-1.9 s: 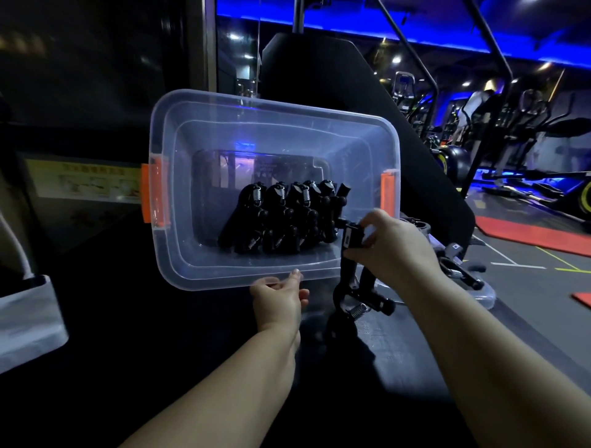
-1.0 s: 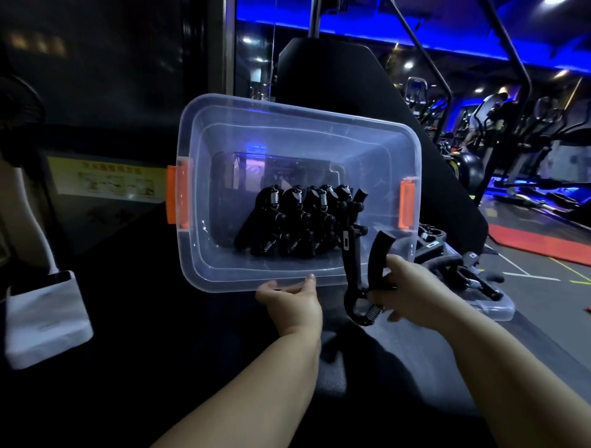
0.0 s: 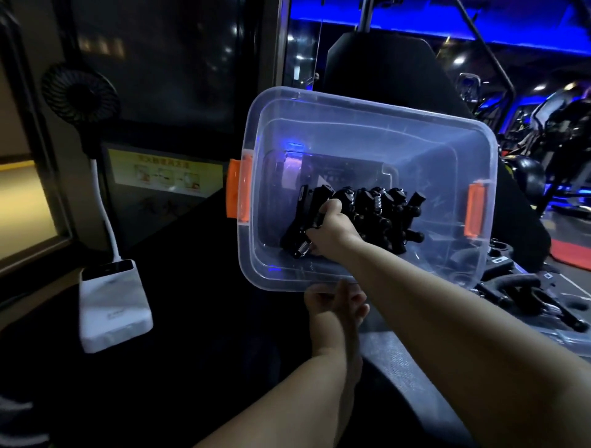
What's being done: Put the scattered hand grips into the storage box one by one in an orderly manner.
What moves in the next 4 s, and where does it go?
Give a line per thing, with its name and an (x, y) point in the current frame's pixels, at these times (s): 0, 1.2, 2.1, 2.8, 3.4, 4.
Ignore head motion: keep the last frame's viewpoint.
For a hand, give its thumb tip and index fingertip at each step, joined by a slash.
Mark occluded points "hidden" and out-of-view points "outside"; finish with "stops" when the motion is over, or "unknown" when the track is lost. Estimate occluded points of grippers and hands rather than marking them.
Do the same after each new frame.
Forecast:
black hand grip: (308, 220) (293, 222) stops
black hand grip: hidden hidden hidden (528, 288) (507, 292) (513, 282)
left hand: (345, 280)/(339, 287) (344, 274)/(339, 283) (337, 281)/(331, 278) (340, 277)/(301, 275) (338, 273)/(320, 276) (338, 275)/(320, 278)
right hand: (308, 229)/(320, 214) (289, 234)/(300, 228) (317, 236)/(327, 226) (441, 237)/(446, 248) (487, 280)/(496, 286) (494, 281)/(500, 275)

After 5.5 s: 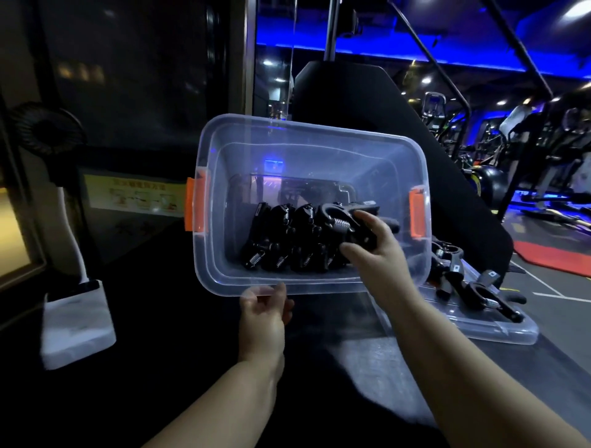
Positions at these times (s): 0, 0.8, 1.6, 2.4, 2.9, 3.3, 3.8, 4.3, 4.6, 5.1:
black hand grip: (354, 222) (241, 230) (243, 232) (252, 232) stops
black hand grip: (492, 299) (492, 299) (492, 299) (492, 299) (496, 295) (490, 297) (481, 295) (472, 293) (471, 292) (478, 271)
left hand: (281, 282)/(275, 288) (271, 282)/(264, 287) (270, 283)/(260, 287) (262, 284)/(254, 290) (264, 282)/(256, 290) stops
right hand: (342, 241)/(350, 213) (261, 217)/(253, 221) (258, 224)/(272, 214) (370, 243)/(375, 247) (464, 281)/(476, 281) (469, 292)/(497, 298) (454, 292)/(479, 293) (440, 289)/(469, 295) (446, 297)/(497, 288) (466, 279)/(500, 274)

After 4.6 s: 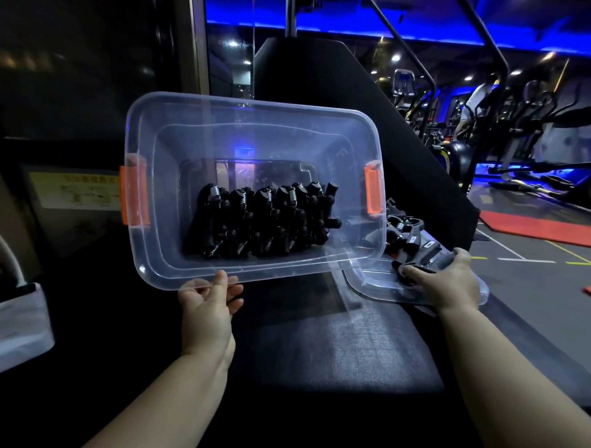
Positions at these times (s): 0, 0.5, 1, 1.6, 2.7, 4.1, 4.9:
black hand grip: (430, 261) (434, 241) (449, 203) (241, 203) (193, 221) stops
left hand: (216, 269)/(209, 277) (217, 269)/(210, 277) (218, 270)/(210, 276) (220, 270)/(215, 276) (198, 277)/(211, 272) (203, 269)/(209, 273) (202, 268)/(209, 273)
right hand: (404, 268)/(451, 255) (421, 248)/(453, 242) (424, 223)/(448, 210) (243, 211)/(263, 172) (194, 229)/(198, 193) (408, 246)/(414, 249) (397, 279)/(415, 263)

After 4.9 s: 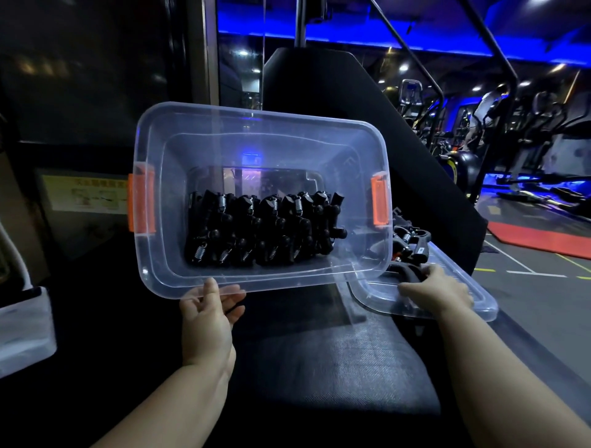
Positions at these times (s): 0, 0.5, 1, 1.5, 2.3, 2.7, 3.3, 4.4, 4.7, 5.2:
black hand grip: (411, 272) (410, 278) (400, 281) (397, 282) (430, 274) (359, 217) (292, 182) (291, 191) stops
right hand: (404, 292)/(422, 275) (417, 298)/(412, 277) (380, 283)/(397, 266) (383, 304)/(399, 277) (429, 289)/(432, 271) (362, 228)/(366, 215) (289, 184)/(289, 176) (279, 187)/(290, 169) (314, 177)/(319, 170) (410, 253)/(418, 252)

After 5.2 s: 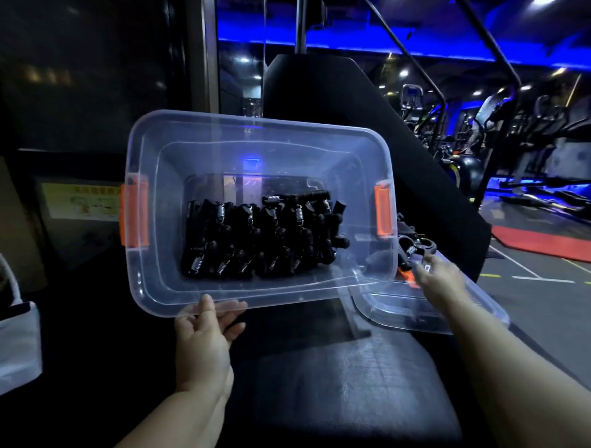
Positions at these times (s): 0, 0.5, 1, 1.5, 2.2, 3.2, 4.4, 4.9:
black hand grip: (420, 251) (420, 253) (419, 256) (418, 279) (412, 282) (446, 228) (218, 193) (218, 195)
right hand: (415, 263)/(424, 261) (391, 266)/(414, 259) (398, 267)/(415, 270) (406, 289)/(416, 292) (386, 303)/(407, 284) (440, 231)/(473, 239) (208, 198)/(234, 187) (225, 191)/(233, 195)

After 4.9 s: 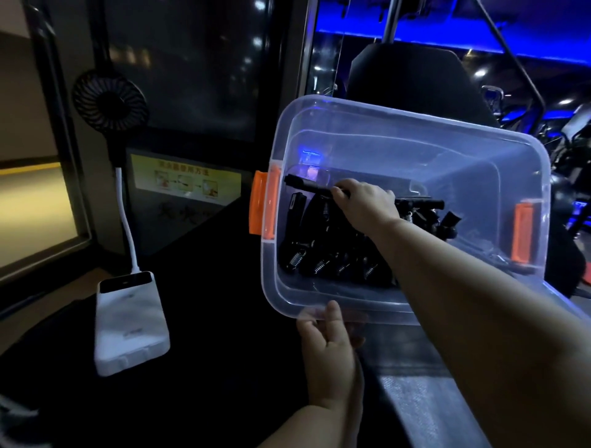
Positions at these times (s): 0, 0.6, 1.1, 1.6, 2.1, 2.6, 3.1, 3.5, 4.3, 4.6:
black hand grip: (568, 324) (568, 324) (559, 320) (550, 317) (555, 315) (557, 312) (582, 302) (578, 307) (575, 238) (490, 201)
right hand: (336, 187)/(337, 191) (344, 189)/(359, 181) (543, 244)/(530, 243) (526, 306)/(543, 316) (502, 315)/(541, 316) (531, 309)/(529, 310) (575, 293)/(563, 300) outside/(576, 294) (570, 243)/(584, 234) (494, 208)/(497, 203)

